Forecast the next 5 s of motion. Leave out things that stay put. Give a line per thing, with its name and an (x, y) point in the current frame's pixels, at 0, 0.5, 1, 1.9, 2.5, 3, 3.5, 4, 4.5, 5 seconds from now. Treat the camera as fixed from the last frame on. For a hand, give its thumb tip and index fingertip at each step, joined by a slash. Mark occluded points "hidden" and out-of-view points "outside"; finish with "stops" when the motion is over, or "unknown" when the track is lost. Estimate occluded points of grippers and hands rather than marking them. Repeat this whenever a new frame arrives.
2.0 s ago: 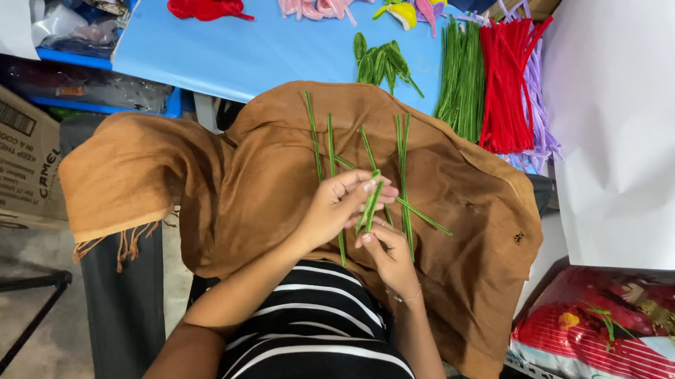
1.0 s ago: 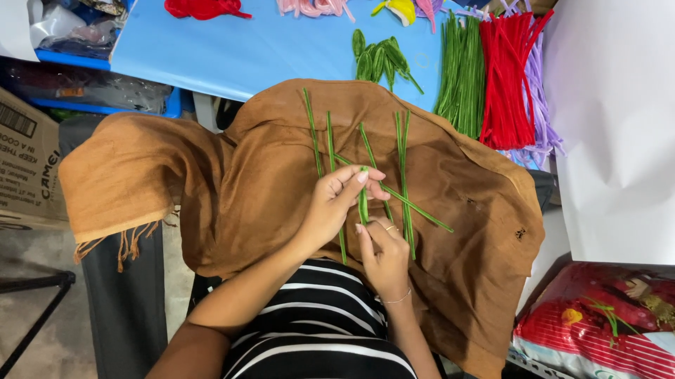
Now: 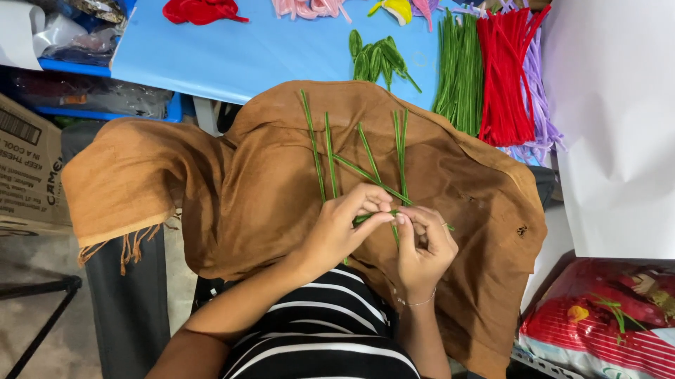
green pipe cleaner strip: (376, 216) (371, 219) (365, 223) (377, 250) (372, 241) (358, 201) (361, 198) (353, 189) stops
left hand: (391, 215)/(389, 197) (392, 217)/(389, 216) (389, 223)/(380, 217) (392, 244)/(395, 240) (390, 232)/(399, 223) (367, 193)/(372, 169) (368, 192)/(367, 169) (358, 178)/(357, 157) (356, 176)/(354, 155) (360, 181)/(359, 157)
right hand: (401, 214)/(402, 211) (404, 213)/(398, 214) (392, 221)/(387, 218) (412, 218)/(407, 218) (414, 205)/(413, 195) (350, 242)/(341, 241) (369, 230)/(379, 216) (365, 222)/(368, 214) (359, 225)/(372, 211) (360, 233)/(377, 211)

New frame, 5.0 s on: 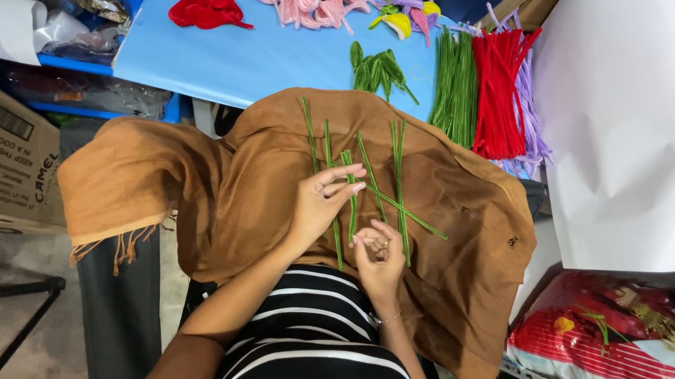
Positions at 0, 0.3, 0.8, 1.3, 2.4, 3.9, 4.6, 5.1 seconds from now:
green pipe cleaner strip: (352, 198) (356, 210) (355, 216) (367, 202) (360, 224) (350, 228) (348, 209) (307, 210)
left hand: (360, 187)/(360, 164) (364, 198)/(368, 168) (364, 201)/(370, 165) (361, 202)/(371, 172) (357, 222)/(380, 190) (360, 213)/(365, 203) (353, 225)/(361, 212) (312, 216)/(318, 208)
right hand: (358, 239)/(376, 217) (376, 234)/(357, 227) (353, 233)/(343, 230) (368, 210)/(367, 207) (366, 227)/(370, 232) (350, 241)/(344, 248) (350, 231)/(339, 236) (336, 240)/(324, 231)

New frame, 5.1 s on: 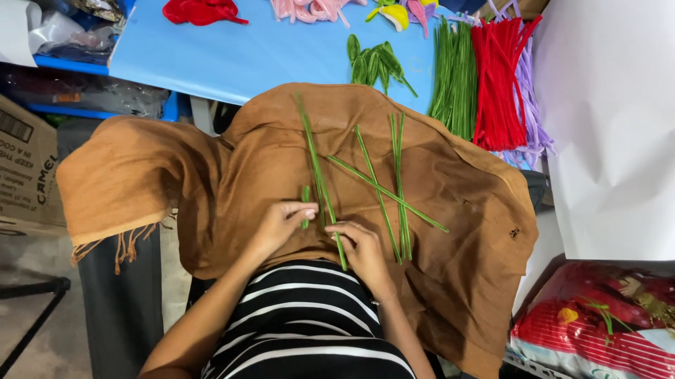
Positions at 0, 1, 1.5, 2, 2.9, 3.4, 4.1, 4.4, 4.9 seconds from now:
green pipe cleaner strip: (306, 206) (367, 170) (371, 172) (378, 180) (360, 157) (365, 164) (342, 152) (346, 158) (348, 162)
green pipe cleaner strip: (325, 195) (360, 232) (357, 230) (366, 225) (354, 199) (357, 204) (349, 200) (344, 204) (345, 205)
left hand: (311, 212)/(317, 204) (369, 195)/(377, 186) (369, 195)/(381, 192) (378, 206)/(382, 201) (359, 181)/(363, 191) (364, 191)/(373, 198) (346, 167)/(353, 170) stops
right hand: (336, 236)/(323, 227) (370, 216)/(360, 228) (370, 208)/(361, 224) (371, 209)/(369, 227) (351, 224)/(349, 225) (359, 225)/(371, 224) (356, 233)/(363, 219) (387, 223)/(385, 217) (346, 243)/(338, 246)

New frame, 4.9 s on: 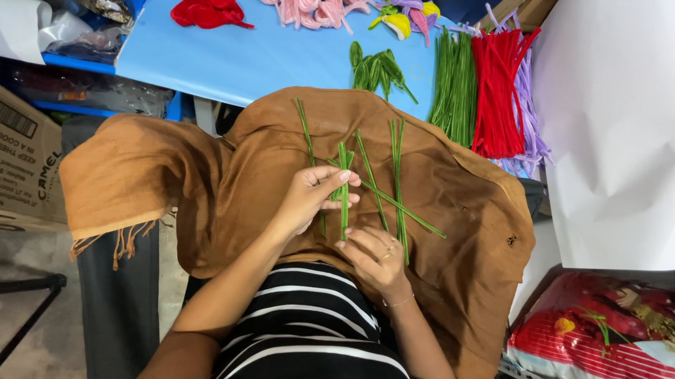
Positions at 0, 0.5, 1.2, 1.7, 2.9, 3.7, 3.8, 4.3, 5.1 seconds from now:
green pipe cleaner strip: (348, 163) (343, 163) (355, 176) (359, 180) (357, 178) (362, 223) (368, 211) (363, 185) (364, 189)
green pipe cleaner strip: (344, 200) (343, 199) (357, 223) (362, 210) (360, 198) (358, 234) (364, 225) (361, 213) (363, 209)
left hand: (347, 172)/(355, 176) (343, 170)/(351, 174) (360, 193)/(364, 191) (366, 204)/(370, 199) (361, 203)/(364, 200) (351, 237)/(352, 234) (363, 226)/(364, 228) (370, 219)/(377, 197) (371, 222)/(375, 214)
right hand: (345, 243)/(337, 245) (339, 241)/(344, 246) (349, 236)/(345, 232) (354, 222)/(374, 209) (358, 210)/(374, 207) (366, 242)/(366, 243) (372, 237)/(370, 239) (353, 231)/(347, 237) (355, 229)/(352, 244)

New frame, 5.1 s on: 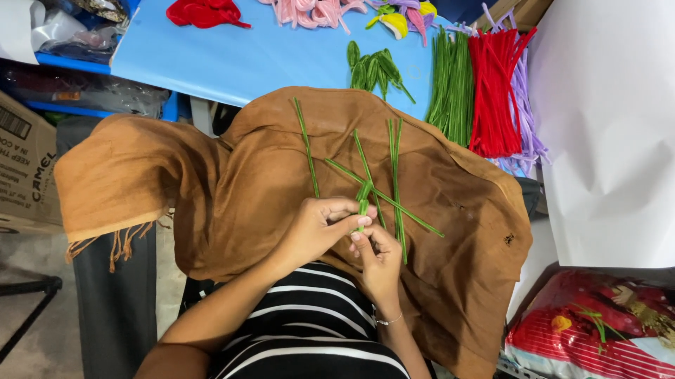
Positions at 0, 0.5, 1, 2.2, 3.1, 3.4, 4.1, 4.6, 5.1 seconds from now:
green pipe cleaner strip: (364, 191) (361, 187) (365, 191) (319, 176) (312, 188) (329, 168) (363, 187) (365, 193) (366, 193)
green pipe cleaner strip: (363, 211) (368, 218) (372, 198) (325, 176) (318, 183) (335, 162) (370, 188) (371, 194) (371, 195)
green pipe cleaner strip: (311, 168) (311, 168) (311, 168) (309, 166) (315, 199) (326, 225) (356, 233) (361, 244) (359, 239)
left hand: (371, 223)/(375, 215) (364, 218)/(373, 205) (368, 216)/(383, 201) (326, 184)/(334, 175) (315, 181)/(326, 177) (333, 167)/(342, 167) (364, 206)/(373, 205) (364, 211)/(374, 215) (365, 211)/(381, 211)
right hand: (355, 230)/(352, 245) (359, 232)/(351, 240) (365, 220)/(361, 237) (330, 218)/(320, 218) (340, 268)/(326, 265) (336, 296)/(324, 295) (364, 214)/(376, 199) (368, 217)/(375, 201) (370, 213)/(375, 206)

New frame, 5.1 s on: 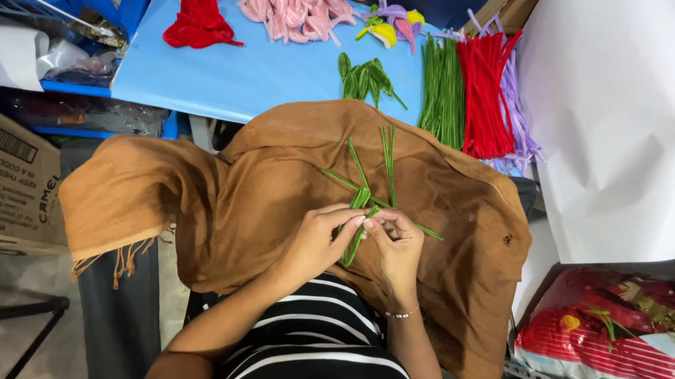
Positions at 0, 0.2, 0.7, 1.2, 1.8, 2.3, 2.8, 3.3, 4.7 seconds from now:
green pipe cleaner strip: (359, 199) (353, 195) (346, 202) (334, 205) (324, 177) (334, 176) (343, 174) (354, 193) (347, 181)
green pipe cleaner strip: (364, 200) (360, 195) (352, 202) (340, 206) (330, 177) (342, 176) (349, 173) (362, 193) (353, 181)
green pipe cleaner strip: (353, 244) (351, 245) (342, 243) (331, 242) (337, 223) (348, 216) (352, 218) (359, 224) (351, 217)
left hand: (359, 216)/(374, 216) (360, 221)/(370, 210) (347, 221)/(357, 213) (340, 225)/(347, 224) (328, 193)/(340, 193) (340, 196)/(349, 193) (347, 189)/(354, 192) (357, 213)/(366, 212) (349, 199)/(358, 201)
right hand: (365, 219)/(370, 211) (358, 224)/(361, 219) (350, 226)/(348, 222) (342, 233)/(343, 222) (350, 258)/(343, 250) (362, 247)/(359, 244) (361, 247)/(367, 240) (367, 235)/(371, 219) (360, 241)/(366, 231)

